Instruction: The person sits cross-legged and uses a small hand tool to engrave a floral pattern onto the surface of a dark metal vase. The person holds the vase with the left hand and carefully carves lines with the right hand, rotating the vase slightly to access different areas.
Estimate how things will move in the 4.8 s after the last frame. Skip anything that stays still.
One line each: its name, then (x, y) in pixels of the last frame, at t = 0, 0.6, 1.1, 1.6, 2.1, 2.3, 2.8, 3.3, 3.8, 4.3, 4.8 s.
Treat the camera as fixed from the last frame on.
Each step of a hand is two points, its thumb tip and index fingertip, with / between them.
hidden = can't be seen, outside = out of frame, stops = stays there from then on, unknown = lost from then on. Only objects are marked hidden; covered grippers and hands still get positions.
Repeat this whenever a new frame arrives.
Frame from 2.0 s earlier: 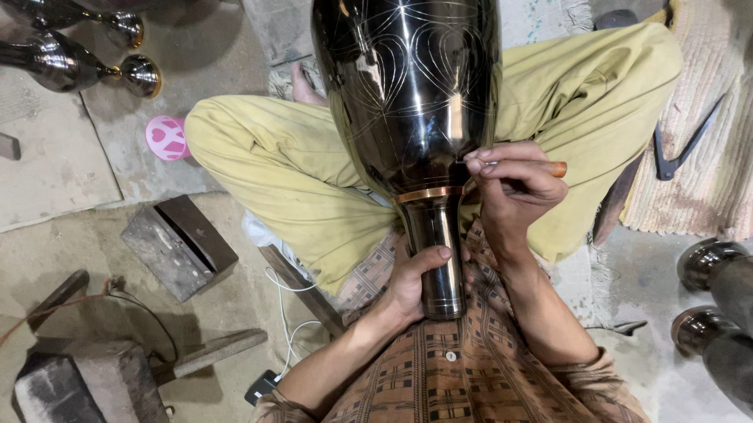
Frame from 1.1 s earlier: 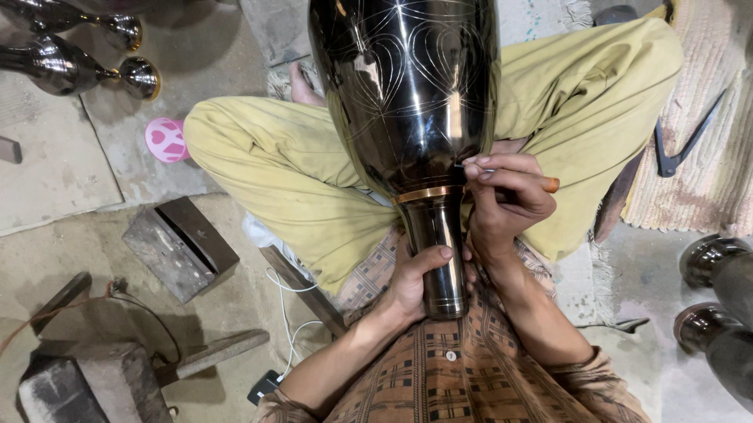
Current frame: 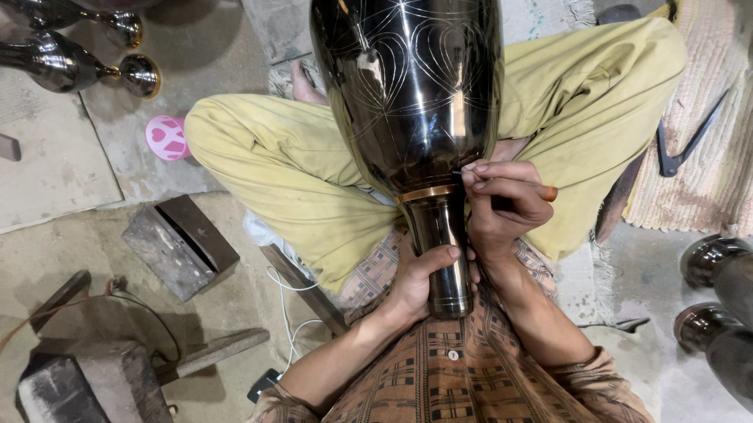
orange-handled engraving tool: (511, 183) (541, 173) (544, 137) (522, 105) (504, 95) (558, 65) (532, 96) (507, 113) (512, 115) (513, 120) (512, 128)
left hand: (454, 252)/(467, 249) (455, 246)/(475, 247) (449, 273)/(469, 260) (442, 278)/(479, 272) (444, 273)/(473, 255) (447, 274)/(472, 259) (448, 269)/(475, 260) (436, 273)/(467, 264) (438, 273)/(474, 253) (440, 269)/(473, 256) (440, 268)/(471, 260)
right hand: (466, 170)/(478, 187) (506, 165)/(514, 177) (513, 133)/(527, 121) (474, 116)/(484, 103) (459, 115)/(467, 103) (515, 69)/(532, 56) (491, 103)/(506, 88) (459, 127)/(471, 117) (463, 125)/(471, 122) (461, 127)/(471, 131) (461, 136)/(472, 138)

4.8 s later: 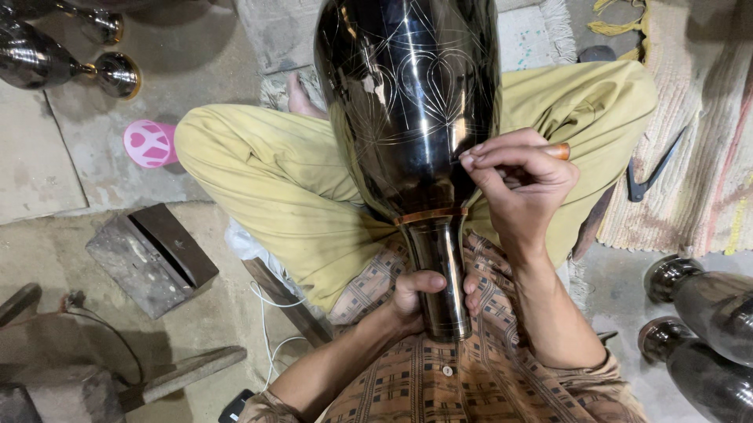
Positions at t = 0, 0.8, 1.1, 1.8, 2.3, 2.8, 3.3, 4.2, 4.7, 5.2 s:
orange-handled engraving tool: (515, 154) (511, 162) (511, 166) (508, 179) (511, 175) (530, 145) (514, 130) stops
left hand: (441, 282)/(467, 274) (437, 277)/(465, 272) (437, 277)/(464, 274) (437, 275)/(466, 278) (443, 275)/(469, 253) (446, 280)/(465, 283) (439, 272)/(472, 268) (425, 262)/(460, 259) stops
right hand: (467, 158)/(479, 161) (460, 164)/(472, 171) (462, 168)/(474, 175) (461, 180)/(472, 190) (468, 180)/(481, 189) (492, 152)/(501, 146) (470, 137)/(477, 134) (467, 132)/(471, 134) stops

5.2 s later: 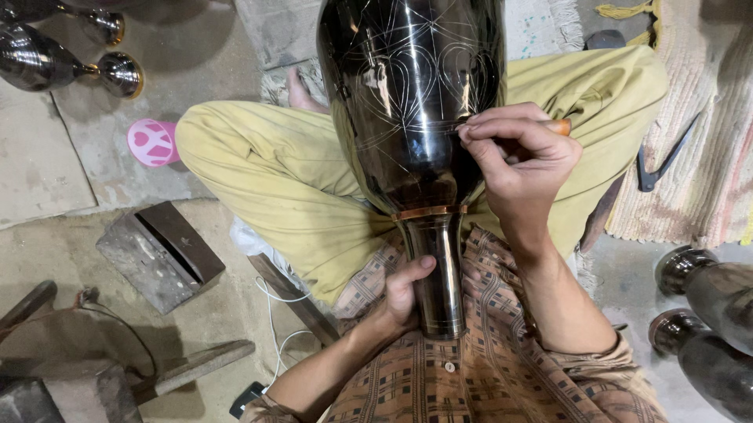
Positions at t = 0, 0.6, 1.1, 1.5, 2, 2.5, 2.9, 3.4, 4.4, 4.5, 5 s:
orange-handled engraving tool: (514, 128) (513, 129) (509, 130) (511, 138) (511, 142) (509, 152) (508, 160) (507, 167) (504, 185) (504, 186) (566, 149)
right hand: (468, 129)/(472, 133) (466, 130)/(473, 132) (461, 129)/(468, 130) (464, 137)/(469, 141) (466, 139)/(471, 144) (463, 152)/(467, 154) (458, 152)/(465, 157) (461, 162)/(466, 172) (464, 184)/(467, 195) (467, 187)/(466, 197) (538, 140)/(553, 137)

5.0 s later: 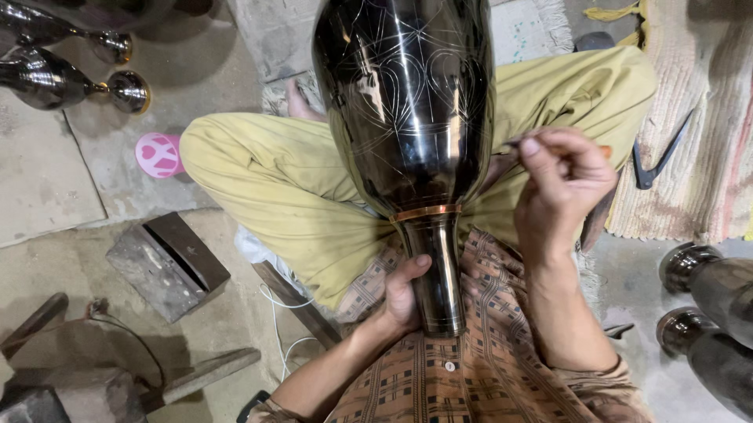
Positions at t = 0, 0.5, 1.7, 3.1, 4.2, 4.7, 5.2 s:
orange-handled engraving tool: (557, 147) (520, 145) (504, 147) (491, 162) (481, 170) (474, 171) (469, 174)
left hand: (425, 260)/(469, 259) (419, 247)/(469, 251) (438, 245)/(462, 250) (443, 250)/(460, 262) (440, 249)/(458, 260) (438, 249)/(453, 257) (433, 248)/(449, 259)
right hand: (528, 139)/(543, 136) (481, 145)/(492, 140) (461, 138)/(465, 142) (448, 154)/(452, 161) (439, 162)/(443, 167) (433, 166)/(437, 173) (429, 168)/(434, 179)

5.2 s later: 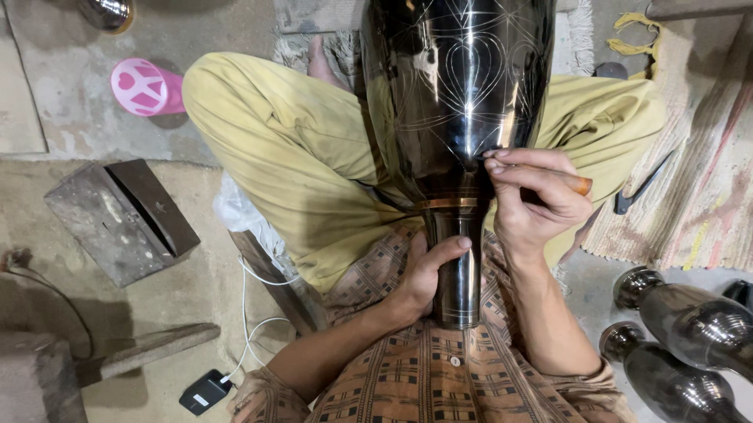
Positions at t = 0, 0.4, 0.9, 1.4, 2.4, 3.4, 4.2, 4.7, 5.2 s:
orange-handled engraving tool: (537, 173) (531, 175) (530, 182) (529, 192) (528, 189) (563, 96) (550, 93) (554, 95) (554, 99)
left hand: (465, 241)/(474, 254) (462, 242)/(469, 250) (461, 244)/(469, 253) (461, 245)/(469, 255) (461, 245)/(475, 252) (451, 246)/(480, 256) (465, 235)/(474, 233) (469, 240)/(472, 240) (461, 244)/(467, 240)
right hand: (491, 159)/(497, 171) (486, 166)/(491, 176) (489, 174)/(487, 184) (491, 189)/(488, 200) (492, 192)/(487, 202) (505, 119)/(514, 110) (505, 112)/(508, 110) (509, 112)/(511, 116) (508, 116)/(513, 122)

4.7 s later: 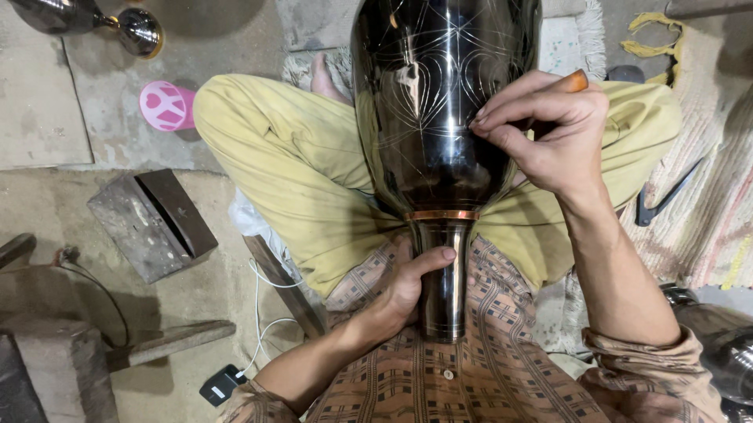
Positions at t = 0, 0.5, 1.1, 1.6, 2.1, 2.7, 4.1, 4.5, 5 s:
orange-handled engraving tool: (531, 102) (532, 106) (537, 117) (540, 130) (541, 141) (543, 146) (547, 164) (549, 169) (545, 182)
left hand: (452, 252)/(462, 252) (447, 256)/(461, 252) (446, 253)/(467, 260) (445, 254)/(464, 256) (443, 253)/(465, 261) (442, 250)/(462, 253) (442, 96)/(426, 32) (439, 96)/(425, 34) unknown
right hand: (487, 122)/(486, 126) (487, 125)/(490, 132) (490, 136)/(493, 142) (496, 143)/(498, 147) (497, 148)/(500, 155) (499, 154)/(505, 159) (502, 164)/(508, 170) (505, 168)/(510, 176) (502, 173)/(508, 184)

